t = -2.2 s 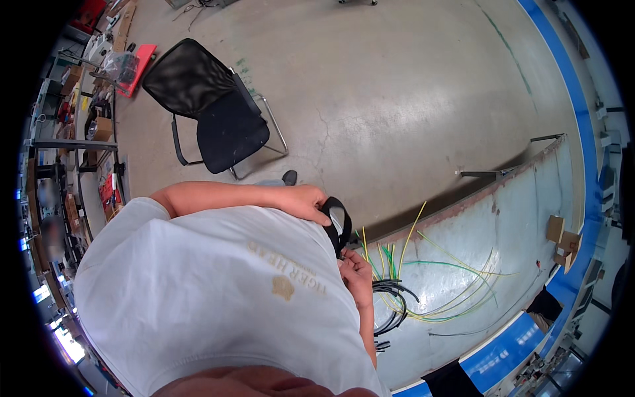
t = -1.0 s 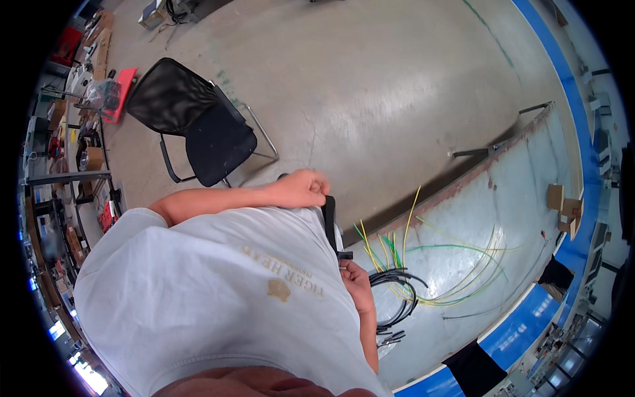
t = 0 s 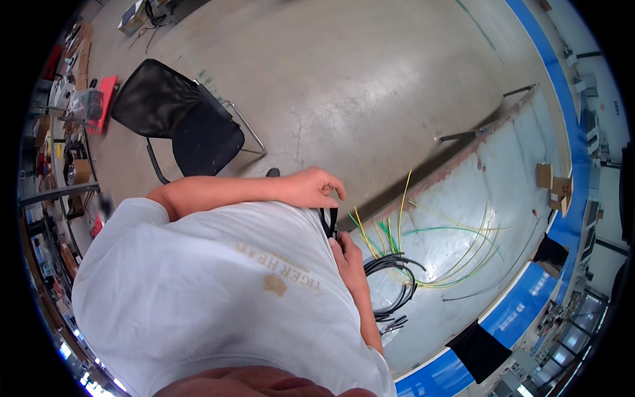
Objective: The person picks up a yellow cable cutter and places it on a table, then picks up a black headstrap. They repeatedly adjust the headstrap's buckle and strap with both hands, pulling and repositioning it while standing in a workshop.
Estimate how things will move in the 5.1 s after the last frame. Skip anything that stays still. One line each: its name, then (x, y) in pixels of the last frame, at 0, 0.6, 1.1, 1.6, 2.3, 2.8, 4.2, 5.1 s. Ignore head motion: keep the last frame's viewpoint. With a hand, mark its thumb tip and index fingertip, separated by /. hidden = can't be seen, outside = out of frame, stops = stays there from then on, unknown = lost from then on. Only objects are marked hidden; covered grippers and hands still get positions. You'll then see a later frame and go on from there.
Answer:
black buckled strap with pouch: (329, 223) (322, 221) (324, 229) (292, 210) (257, 198) (221, 197) (212, 191) (202, 184)
left hand: (337, 203)/(341, 197) (324, 210)/(324, 206) (323, 206)/(323, 204) (319, 187)/(319, 190) (223, 214)/(228, 210) (216, 182)/(229, 195) (205, 187)/(214, 174) (197, 168)/(211, 167)
right hand: (332, 240)/(335, 242) (334, 197)/(329, 192) (337, 218)/(339, 205) (285, 199)/(284, 189) (293, 192)/(290, 189) (295, 191)/(293, 177) (300, 184)/(306, 177) (301, 180)/(306, 174)

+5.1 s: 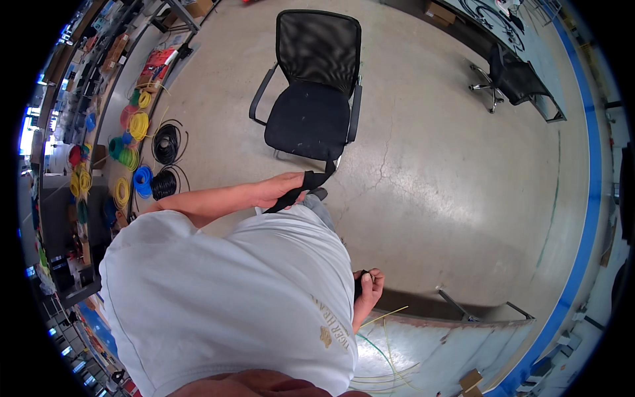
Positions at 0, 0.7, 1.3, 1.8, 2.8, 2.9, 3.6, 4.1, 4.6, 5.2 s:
black buckled strap with pouch: (298, 192) (320, 212) (311, 202) (315, 221) (257, 166) (292, 172) (321, 197) (334, 205) (413, 317) (382, 321)
left hand: (309, 178)/(317, 186) (323, 211)/(347, 195) (341, 164)/(350, 179) (329, 197)/(338, 202) (276, 148)/(283, 145) (306, 154)/(312, 153) (334, 184)/(339, 194) (350, 202)/(362, 200) (452, 307)/(464, 303) (387, 309)/(379, 309)
right hand: (365, 276)/(371, 273) (366, 276)/(364, 271) (363, 278)/(361, 273) (361, 276)/(360, 270) (400, 318)/(389, 305) (405, 315)/(391, 302) (368, 292)/(361, 287) (323, 333)/(321, 332) (369, 321)/(384, 303) (399, 323)/(390, 310)

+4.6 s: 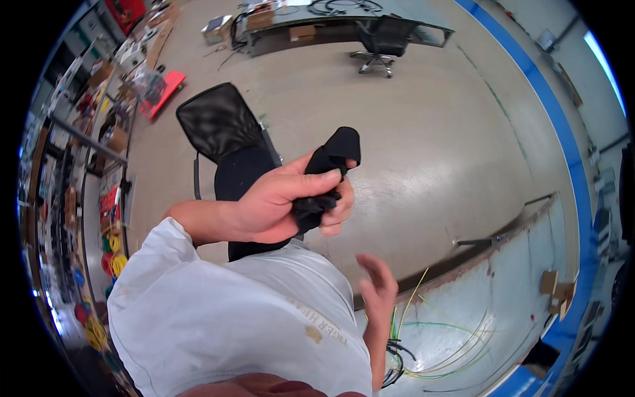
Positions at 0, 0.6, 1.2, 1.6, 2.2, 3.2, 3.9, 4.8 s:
black buckled strap with pouch: (316, 203) (340, 253) (365, 245) (370, 241) (365, 236) (347, 223) (343, 218) (337, 211)
left hand: (334, 171)/(354, 167) (304, 220)/(316, 236) (372, 269)/(388, 240) (371, 257)/(385, 229) (354, 240)/(362, 231) (331, 221)/(341, 215) (331, 208)/(333, 202) (341, 209)/(344, 198)
right hand: (357, 279)/(363, 259) (370, 253)/(354, 248) (359, 254)/(354, 254) (397, 262)/(364, 256) (349, 248)/(368, 215) (325, 236)/(350, 204) (337, 222)/(325, 220) (342, 212)/(334, 213)

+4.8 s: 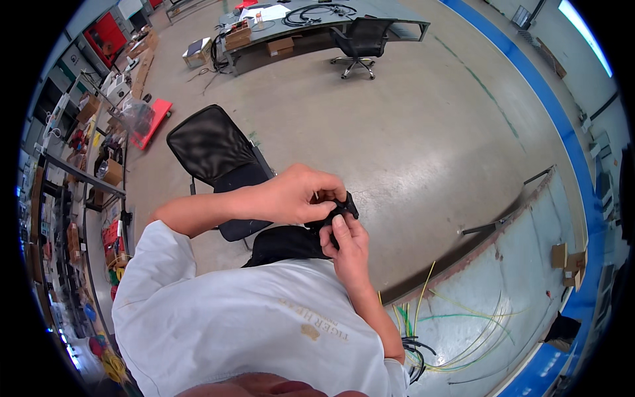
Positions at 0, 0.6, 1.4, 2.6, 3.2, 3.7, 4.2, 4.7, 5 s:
black buckled strap with pouch: (331, 215) (338, 209) (319, 226) (346, 216) (355, 227) (360, 225) (362, 245) (360, 266) (367, 266)
left hand: (334, 213)/(336, 202) (333, 208)/(323, 200) (347, 225)/(342, 209) (353, 232)/(354, 211) (364, 225)/(370, 202) (360, 239)/(360, 225) (370, 256)/(367, 248) (353, 277)/(360, 270) (364, 278)/(368, 269)
right hand: (337, 216)/(329, 218) (343, 210)/(331, 223) (320, 233)/(316, 233) (344, 231)/(341, 215) (353, 230)/(347, 224) (371, 242)/(376, 215) (367, 266)/(376, 234) (374, 284)/(375, 255) (382, 286)/(378, 257)

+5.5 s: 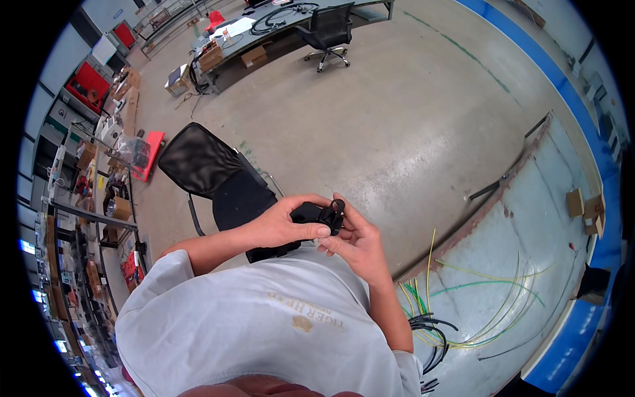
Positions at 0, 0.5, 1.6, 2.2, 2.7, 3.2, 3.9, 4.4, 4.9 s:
black buckled strap with pouch: (316, 214) (305, 204) (280, 194) (280, 196) (282, 196) (285, 197) (283, 200) (285, 200) (289, 203)
left hand: (327, 228)/(330, 215) (317, 209)/(322, 205) (288, 203)/(297, 188) (291, 209)/(296, 191) (286, 206)/(295, 190) (286, 202)/(293, 191) (281, 208)/(297, 181) stops
right hand: (322, 238)/(334, 198) (312, 229)/(332, 187) (297, 208)/(303, 194) (301, 207)/(303, 205) (300, 210)/(306, 189) (300, 215)/(306, 188) (317, 217)/(316, 193) (301, 228)/(305, 198) (289, 227)/(297, 209)

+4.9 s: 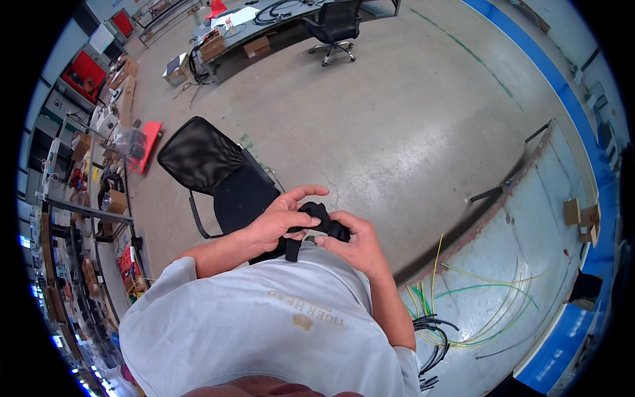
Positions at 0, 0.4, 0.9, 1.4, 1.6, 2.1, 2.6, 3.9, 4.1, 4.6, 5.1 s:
left hand: (317, 222)/(327, 194) (315, 213)/(326, 202) (325, 206)/(324, 210) (336, 218)/(342, 205) (332, 213)/(336, 209) (327, 210)/(330, 205) (326, 220)/(333, 199) (317, 224)/(324, 206) (321, 228)/(331, 207) (320, 235)/(332, 193) (315, 227)/(312, 216)
right hand: (320, 241)/(326, 222) (329, 242)/(332, 206) (324, 233)/(337, 194) (330, 226)/(353, 188) (324, 230)/(346, 191) (330, 227)/(350, 199) (321, 231)/(345, 195) (327, 239)/(339, 202) (328, 241)/(338, 206) (341, 232)/(333, 233) (355, 231)/(342, 236)

